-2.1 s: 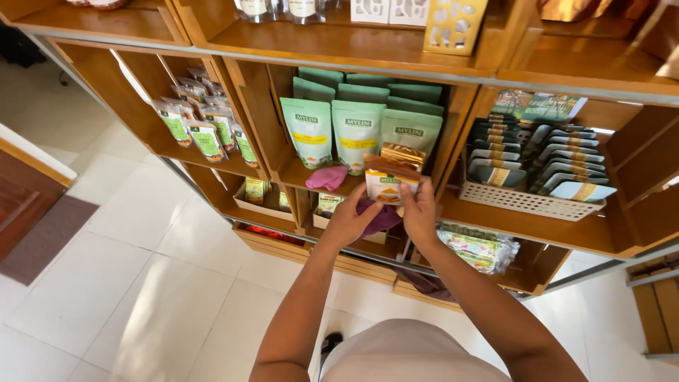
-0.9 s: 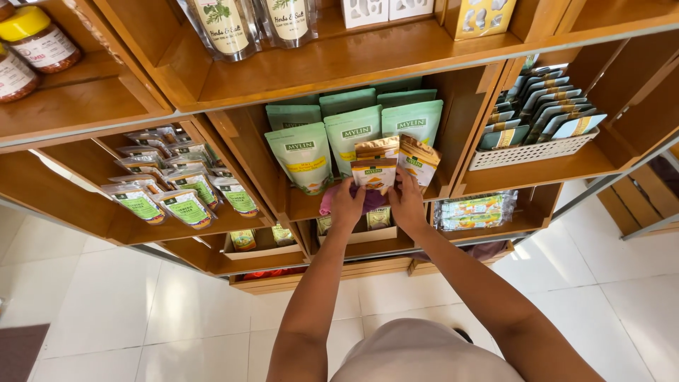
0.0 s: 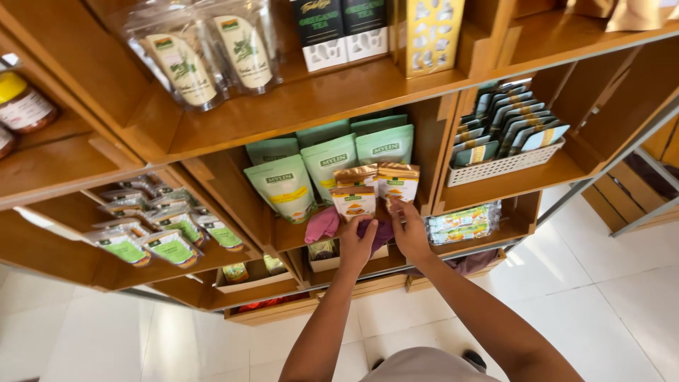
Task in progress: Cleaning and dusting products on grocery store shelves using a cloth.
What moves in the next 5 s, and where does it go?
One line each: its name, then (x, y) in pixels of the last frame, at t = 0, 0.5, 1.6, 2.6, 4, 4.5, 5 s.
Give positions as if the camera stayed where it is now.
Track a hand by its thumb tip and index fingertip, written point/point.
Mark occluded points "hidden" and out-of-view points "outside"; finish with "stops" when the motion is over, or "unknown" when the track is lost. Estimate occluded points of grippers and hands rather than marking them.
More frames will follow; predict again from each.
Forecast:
purple cloth: (378, 232) (534, 201) outside outside (357, 267) (317, 272) (321, 269)
pink cloth: (321, 225) (321, 225) (321, 225) (321, 225) (323, 237) (296, 239) (296, 237)
bunch of small gold turmeric pouches: (642, 13) (642, 13) outside outside (395, 229) (371, 222) (324, 217)
left hand: (376, 222)/(370, 219) (525, 192)/(516, 187) outside outside (346, 248)/(340, 232) (307, 255)/(306, 249) (321, 253)/(306, 232)
right hand: (394, 213)/(393, 200) (606, 155)/(611, 135) outside outside (393, 242)/(393, 223) (370, 237)/(369, 219) (315, 230)/(320, 214)

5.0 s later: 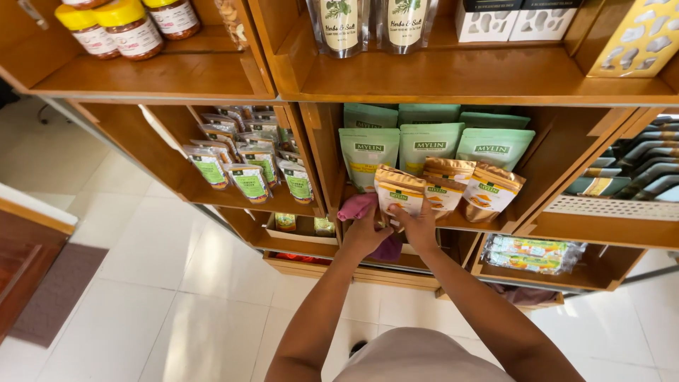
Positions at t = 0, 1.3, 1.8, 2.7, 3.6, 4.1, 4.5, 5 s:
purple cloth: (387, 246) (377, 229) (422, 241) outside outside outside outside outside
left hand: (393, 232)/(382, 207) (379, 221)/(367, 198) (424, 229)/(416, 208) outside outside outside outside outside
right hand: (392, 207)/(401, 193) (417, 214)/(420, 204) (446, 225)/(444, 219) outside outside outside outside outside

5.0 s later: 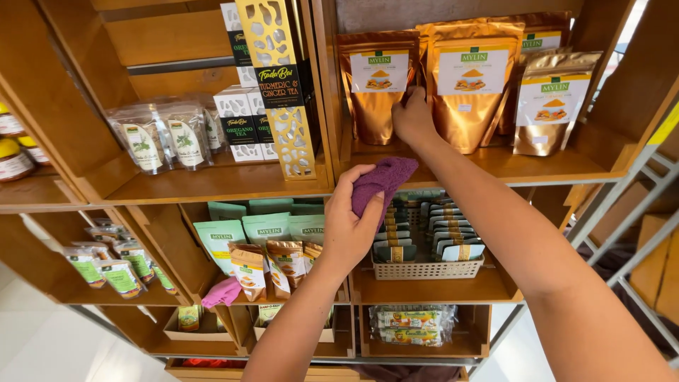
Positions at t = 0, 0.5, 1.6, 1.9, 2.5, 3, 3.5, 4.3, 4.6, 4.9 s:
purple cloth: (382, 184) (385, 190) (408, 268) (379, 316) (266, 343) (247, 329) (227, 304) (215, 282) (207, 278) (211, 277)
pink cloth: (222, 293) (222, 293) (222, 293) (222, 293) (222, 293) (211, 296) (222, 301) (179, 308) (189, 307) (215, 298)
large copper turmeric pouch: (379, 90) (362, 100) (490, 139) stops
left hand: (380, 193)/(371, 169) (372, 195)/(366, 172) (430, 291)/(407, 267) (394, 350)/(374, 331) (197, 367)/(201, 360) (200, 313)/(190, 298) (189, 315)/(195, 303) (114, 311)/(118, 299) (115, 311)/(122, 297) (118, 304)/(125, 289)
right hand: (397, 102)/(411, 88) (384, 99)/(396, 101) (550, 196)/(593, 168) (405, 350)/(395, 318) (244, 359)/(254, 332) (223, 339)/(244, 315) (196, 321)/(205, 297) (184, 302)/(186, 283) (173, 300)/(176, 282) (180, 285)/(184, 274)

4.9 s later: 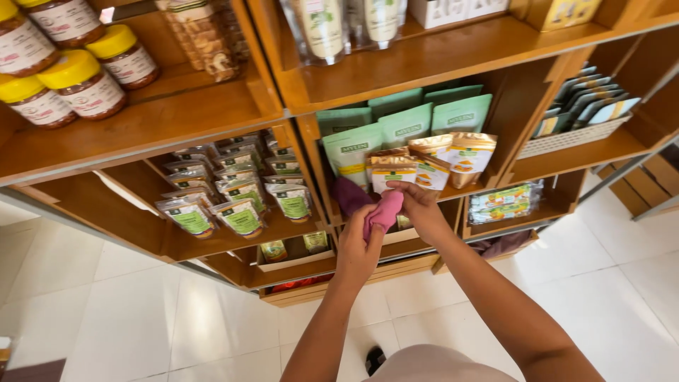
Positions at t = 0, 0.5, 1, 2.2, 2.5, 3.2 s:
pink cloth: (384, 211) (517, 188) (603, 111) (518, 6) outside (567, 6)
left hand: (379, 224)/(374, 207) (595, 216)/(597, 190) outside outside outside outside
right hand: (398, 196)/(389, 185) (594, 195)/(579, 180) outside outside outside outside

